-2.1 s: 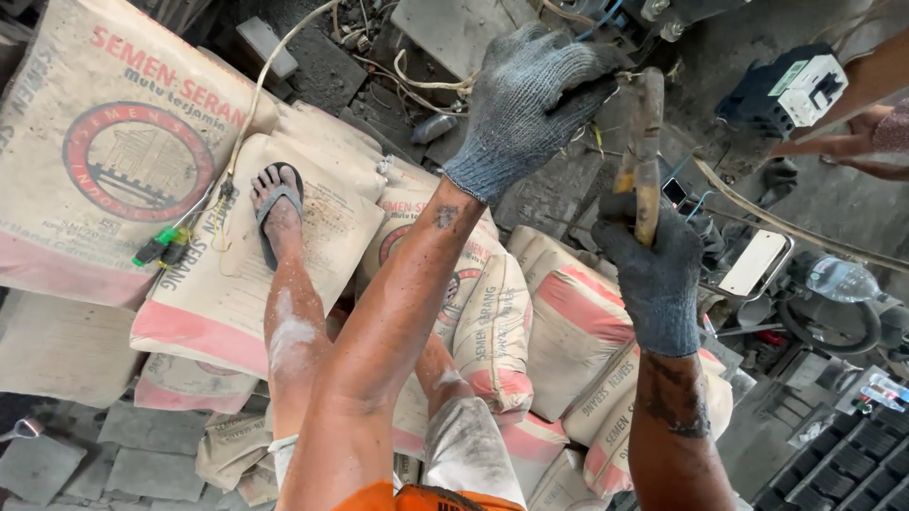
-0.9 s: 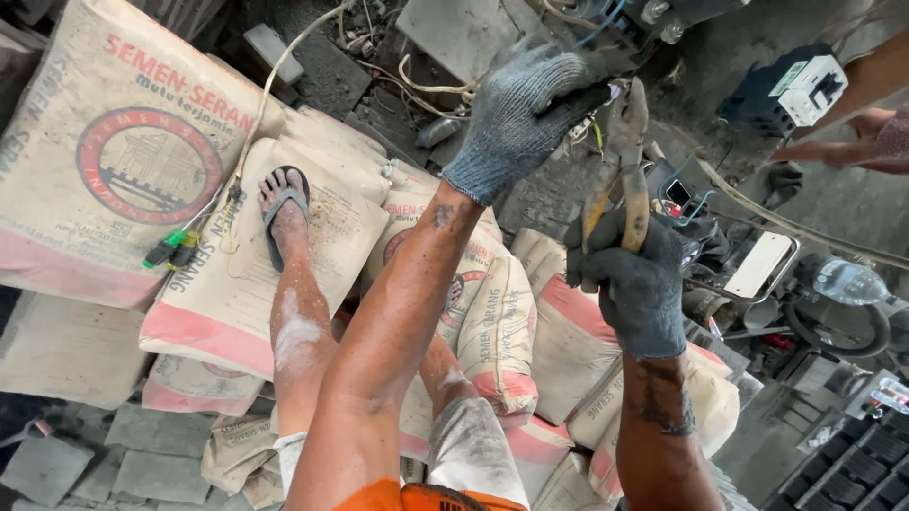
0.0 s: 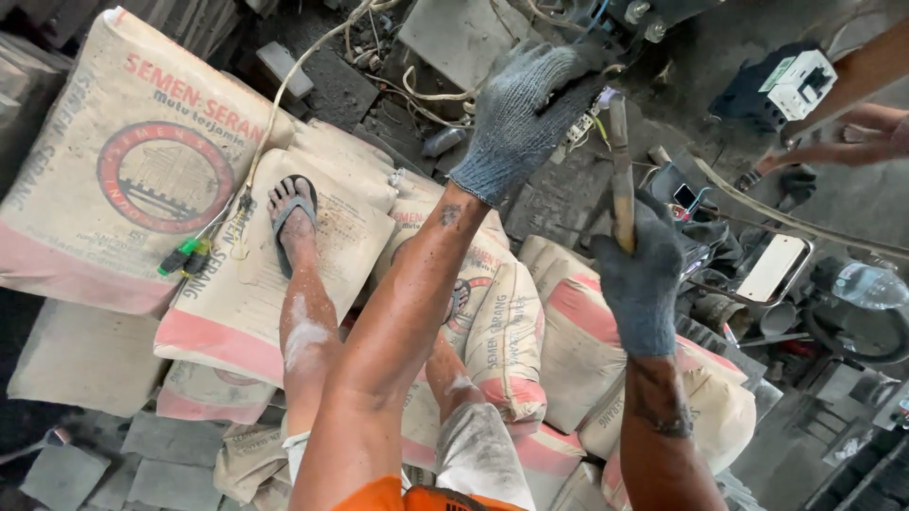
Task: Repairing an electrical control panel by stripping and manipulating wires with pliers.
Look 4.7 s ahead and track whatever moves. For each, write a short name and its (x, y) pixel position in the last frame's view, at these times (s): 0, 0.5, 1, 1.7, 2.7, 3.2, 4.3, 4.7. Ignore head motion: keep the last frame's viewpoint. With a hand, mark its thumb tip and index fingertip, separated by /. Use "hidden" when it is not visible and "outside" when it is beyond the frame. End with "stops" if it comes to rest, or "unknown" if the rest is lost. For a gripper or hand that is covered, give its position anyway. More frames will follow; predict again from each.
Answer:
yellow-handled pliers: (621, 168) (620, 145) (635, 148) (643, 150) (657, 218) (597, 208) (546, 207) (546, 207)
thin yellow wire: (596, 122) (595, 123) (594, 126) (593, 130) (569, 163) (561, 167) (533, 155) (537, 153)
left hand: (598, 81)/(595, 64) (598, 77)/(603, 55) (598, 83)/(601, 66) (600, 79)/(609, 67) (592, 124)/(628, 120) (596, 132)/(616, 122) (557, 137)/(579, 130) (555, 143)/(575, 134)
right hand: (599, 241)/(609, 233) (612, 207)/(622, 185) (632, 212)/(644, 191) (635, 191)/(650, 208) (681, 274)/(678, 259) (597, 262)/(602, 235) (515, 225)/(529, 218) (506, 224)/(526, 227)

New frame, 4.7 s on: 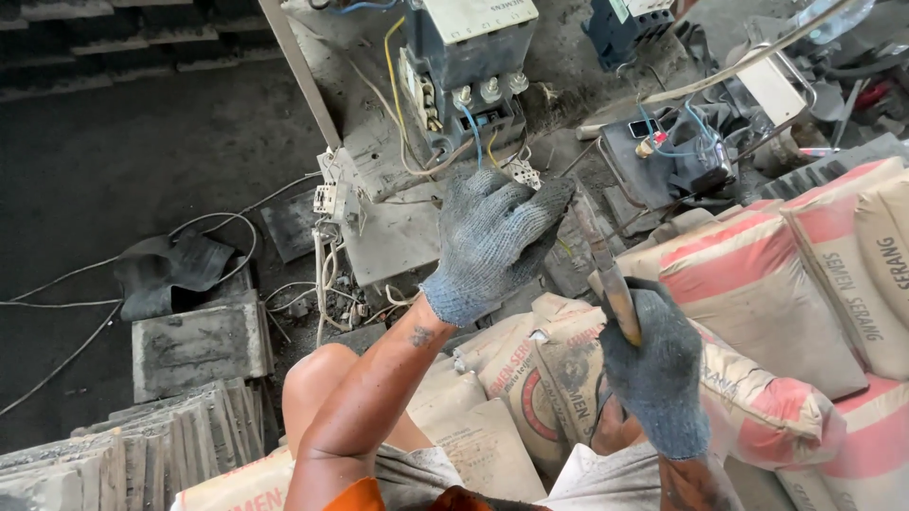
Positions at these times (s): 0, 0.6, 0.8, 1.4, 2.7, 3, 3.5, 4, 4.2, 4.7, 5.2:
yellow-handled pliers: (604, 263) (615, 268) (629, 258) (585, 276) (647, 269) (686, 290) (695, 158) (698, 108) (714, 54) outside outside
thin yellow wire: (560, 247) (549, 247) (545, 247) (533, 247) (571, 115) stops
left hand: (561, 224)/(568, 199) (556, 216)/(573, 195) (563, 227)/(583, 198) (560, 220)/(575, 194) (480, 117)/(520, 94) (523, 157)/(540, 150) (511, 182)/(496, 161) (479, 142)/(451, 134) (516, 173)/(497, 173) (493, 142)/(493, 150) (499, 135)/(498, 144)
right hand: (594, 311)/(612, 295) (636, 293)/(634, 284) (663, 290)/(642, 261) (585, 343)/(600, 340) (663, 302)/(652, 282) (712, 329)/(690, 307) (726, 266)/(702, 244) (739, 216)/(725, 199) (746, 148)/(732, 134) outside outside

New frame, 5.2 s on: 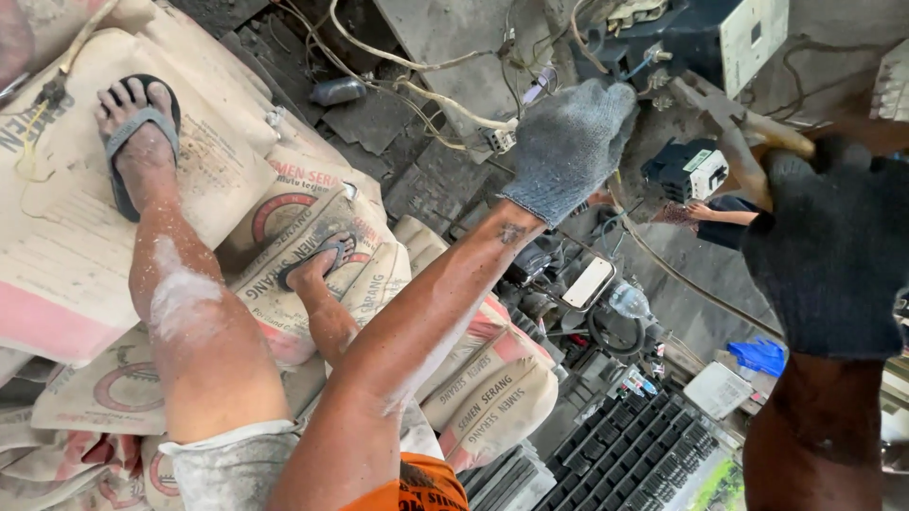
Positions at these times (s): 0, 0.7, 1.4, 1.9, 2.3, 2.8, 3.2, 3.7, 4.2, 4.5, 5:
yellow-handled pliers: (739, 132) (731, 140) (651, 255) (622, 278) (614, 286) (612, 293) (678, 274) (671, 276) (710, 239) (720, 211) (695, 214)
left hand: (628, 106)/(620, 107) (630, 104)/(622, 111) (640, 103)/(644, 96) (650, 98)/(645, 100) (644, 91)/(636, 85) (646, 94)/(636, 97) (655, 95)/(631, 114) (654, 92)/(628, 119) (647, 104)/(640, 101) (651, 98)/(641, 109) (650, 95)/(650, 106)
right hand: (784, 209)/(775, 172) (782, 135)/(821, 149) (672, 305)/(679, 264) (639, 316)/(642, 287) (632, 320)/(631, 290) (628, 322)/(629, 300) (672, 300)/(691, 263) (667, 311)/(676, 278) (702, 291)/(722, 241) (705, 257)/(735, 224) (692, 276)/(712, 229)

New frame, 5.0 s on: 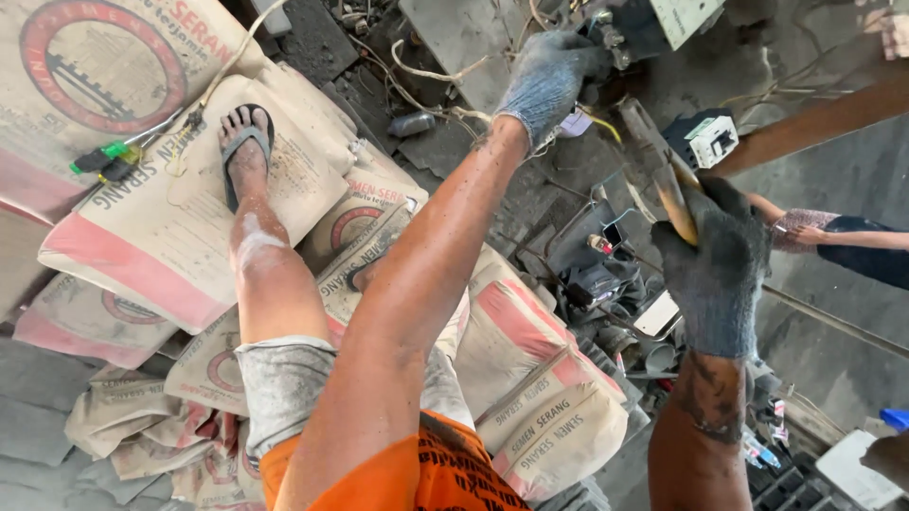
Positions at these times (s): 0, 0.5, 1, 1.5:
yellow-handled pliers: (660, 166) (673, 137) (679, 89) (666, 83)
left hand: (601, 58)/(608, 70) (590, 60)/(586, 86) (588, 61)/(574, 86) (585, 65)/(567, 81)
right hand: (665, 229)/(680, 181) (688, 202)/(705, 161) (669, 183)/(720, 117) (723, 85)/(780, 64)

